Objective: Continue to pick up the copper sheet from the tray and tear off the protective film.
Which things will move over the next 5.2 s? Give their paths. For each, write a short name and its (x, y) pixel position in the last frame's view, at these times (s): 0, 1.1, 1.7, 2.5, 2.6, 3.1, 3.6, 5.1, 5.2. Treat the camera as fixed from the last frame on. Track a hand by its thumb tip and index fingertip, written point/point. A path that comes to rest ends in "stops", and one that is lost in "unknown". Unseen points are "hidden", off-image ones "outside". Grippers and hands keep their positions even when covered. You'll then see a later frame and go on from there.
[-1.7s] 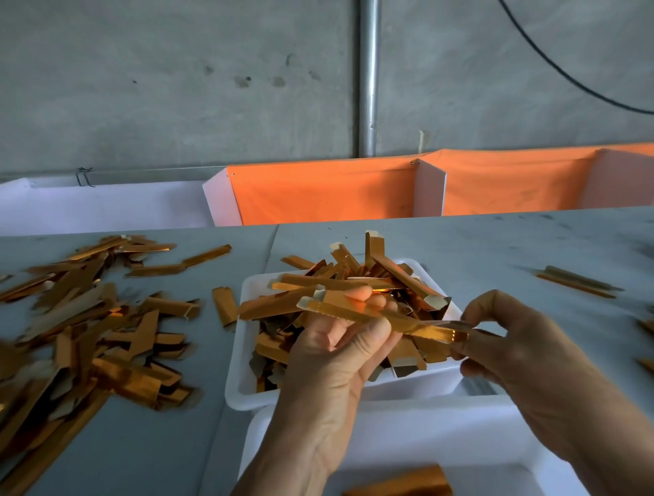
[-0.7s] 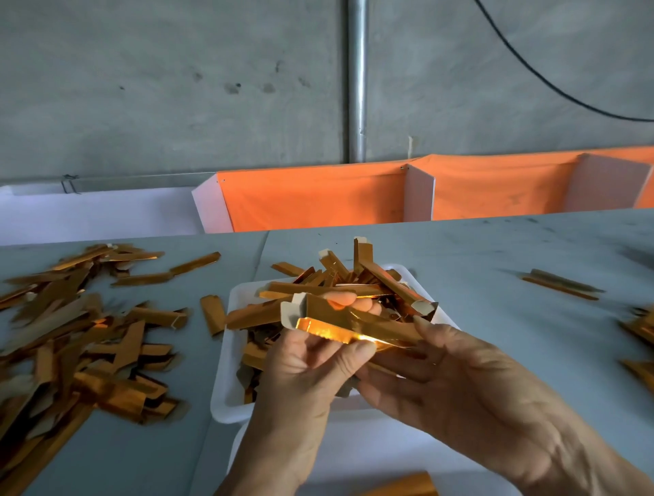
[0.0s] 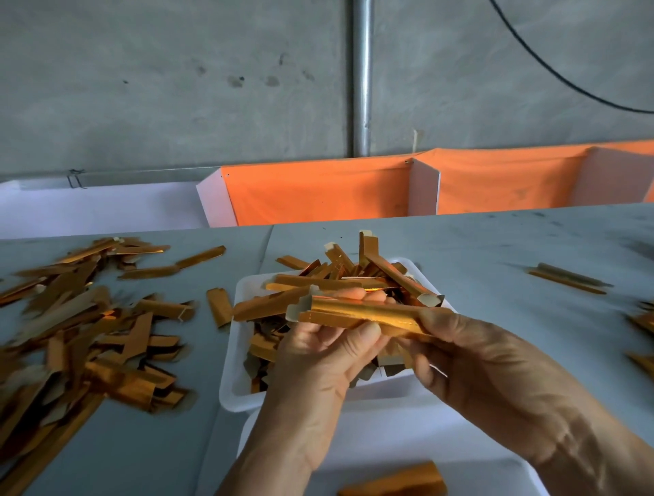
shiny copper foil box sleeve: (364, 315) (401, 329) (409, 338) (422, 329) (421, 326) (411, 322) (408, 322) (392, 334) (385, 333)
left hand: (387, 325)/(376, 292) (385, 328)/(399, 287) (410, 376)/(394, 299) (428, 368)/(414, 307) (429, 364)/(418, 311) (396, 341)/(408, 287) (418, 342)/(408, 284) (408, 350)/(417, 295) (408, 345)/(409, 292)
right hand: (419, 324)/(396, 308) (447, 298)/(435, 313) (433, 334)/(428, 333) (450, 314)/(432, 322) (448, 314)/(427, 318) (435, 308)/(428, 309) (442, 305)/(427, 312) (429, 322)/(430, 329) (446, 336)/(426, 326)

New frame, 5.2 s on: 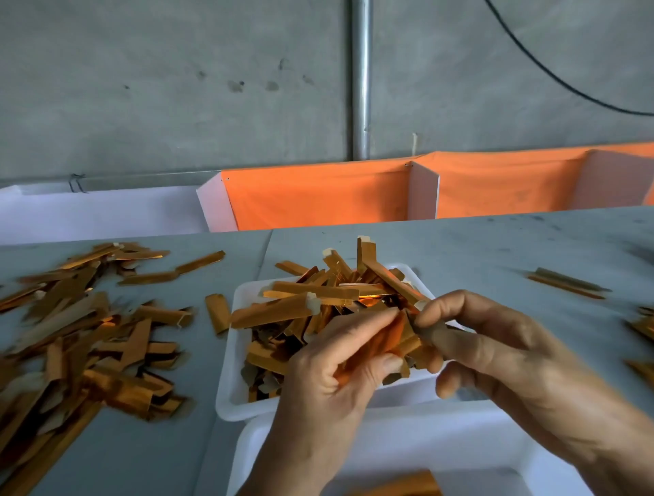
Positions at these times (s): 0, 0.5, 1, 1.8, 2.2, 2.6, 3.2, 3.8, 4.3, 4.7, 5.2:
shiny copper foil box sleeve: (378, 345) (382, 347) (390, 356) (395, 362) (398, 367) (399, 365) (401, 367) (402, 366) (411, 358) (394, 320) (391, 336)
left hand: (402, 356)/(403, 303) (405, 360)/(406, 304) (419, 373)/(424, 327) (427, 385)/(436, 326) (432, 388)/(439, 335) (431, 387)/(437, 336) (430, 384)/(430, 347) (422, 378)/(427, 344) (427, 374)/(437, 328) (409, 349)/(380, 278) (375, 338)/(404, 303)
right hand: (438, 350)/(419, 338) (436, 347)/(425, 341) (454, 332)/(432, 337) (444, 367)/(447, 353) (437, 364)/(441, 356) (442, 359)/(440, 347) (450, 362)/(447, 351) (453, 351)/(443, 341) (458, 338)/(405, 348) (412, 383)/(428, 373) (420, 326)/(420, 337)

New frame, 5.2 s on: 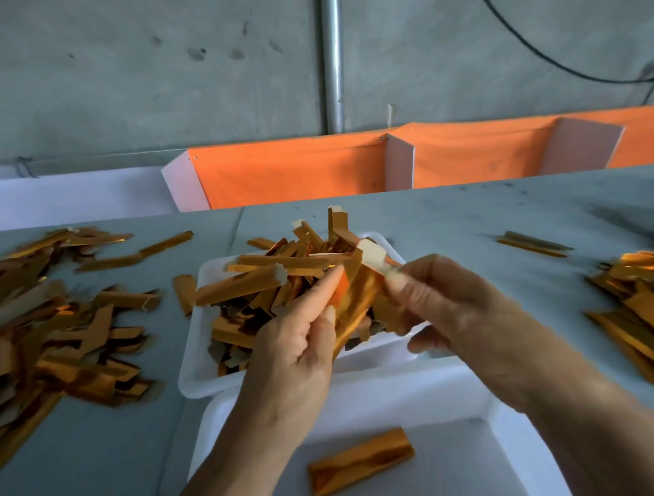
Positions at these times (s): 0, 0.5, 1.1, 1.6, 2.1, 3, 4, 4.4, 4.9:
shiny copper foil box sleeve: (353, 297) (370, 300) (367, 299) (369, 306) (370, 306) (363, 307) (365, 306) (369, 308) (369, 312)
left hand: (338, 301)/(365, 262) (371, 321)/(368, 257) (372, 322)/(363, 260) (371, 316)/(366, 257) (378, 320)/(369, 257) (356, 306)/(357, 261) (369, 303)/(376, 271) (360, 312)/(364, 267) (357, 319)/(365, 271)
right hand: (379, 281)/(384, 297) (380, 279)/(391, 286) (376, 302)/(389, 295) (373, 299)/(391, 286) (375, 300)/(389, 294) (372, 300)/(373, 289) (368, 296)/(380, 288) (371, 302)/(381, 296) (374, 304)/(367, 302)

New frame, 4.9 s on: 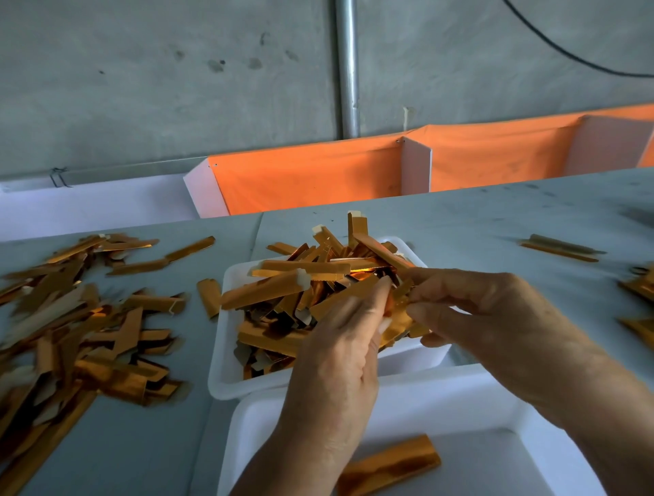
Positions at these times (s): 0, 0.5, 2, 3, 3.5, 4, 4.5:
shiny copper foil box sleeve: (396, 317) (401, 307) (397, 309) (395, 328) (408, 328) (405, 319) (382, 327)
left hand: (384, 324)/(391, 277) (422, 319)/(400, 264) (417, 326)/(401, 282) (410, 336)/(423, 274) (421, 337)/(431, 272) (412, 329)/(421, 263) (414, 345)/(410, 294)
right hand: (401, 310)/(395, 308) (420, 304)/(399, 315) (398, 308)/(390, 310) (428, 301)/(420, 306) (426, 313)/(433, 308) (438, 318)/(433, 318) (425, 319)/(420, 313)

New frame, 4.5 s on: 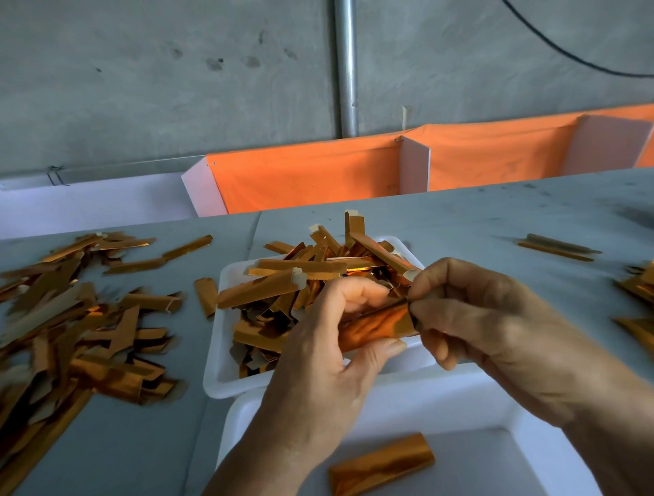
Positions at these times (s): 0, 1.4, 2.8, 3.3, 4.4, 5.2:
shiny copper foil box sleeve: (375, 326) (377, 333) (400, 334) (394, 331) (374, 313) (364, 305)
left hand: (407, 345)/(404, 293) (408, 346)/(400, 320) (401, 333)/(400, 317) (399, 332)/(398, 311) (400, 329)/(376, 270) (377, 306)/(379, 267)
right hand: (418, 318)/(413, 313) (427, 326)/(417, 317) (420, 331)/(423, 320) (418, 324)/(418, 315) (393, 317)/(393, 312) (383, 318)/(368, 301)

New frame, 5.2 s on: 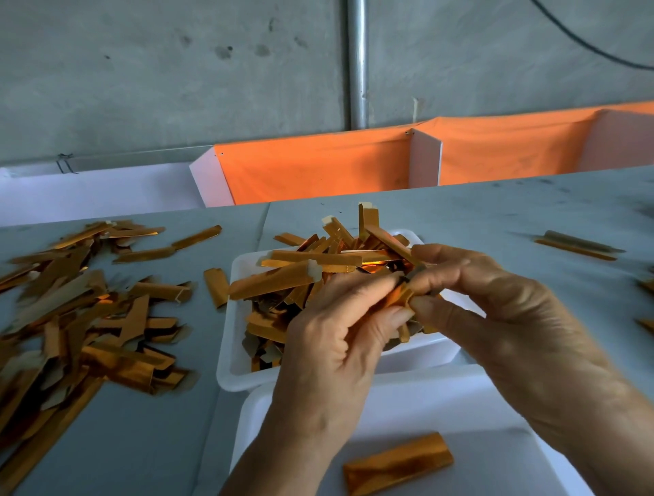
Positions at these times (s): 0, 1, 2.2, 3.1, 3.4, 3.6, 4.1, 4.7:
shiny copper foil box sleeve: (392, 300) (388, 313) (405, 332) (409, 339) (416, 339) (421, 335) (418, 341) (418, 347)
left hand: (405, 301)/(407, 260) (423, 322)/(412, 266) (445, 342)/(441, 279) (447, 355)/(443, 324) (448, 341)/(436, 322) (439, 337)/(435, 316) (436, 341)/(434, 320) (452, 348)/(449, 325)
right hand: (414, 314)/(399, 296) (439, 308)/(411, 294) (456, 312)/(438, 301) (460, 333)/(447, 319) (460, 335)/(453, 313) (452, 321)/(456, 305) (449, 353)/(455, 321) (483, 338)/(457, 317)

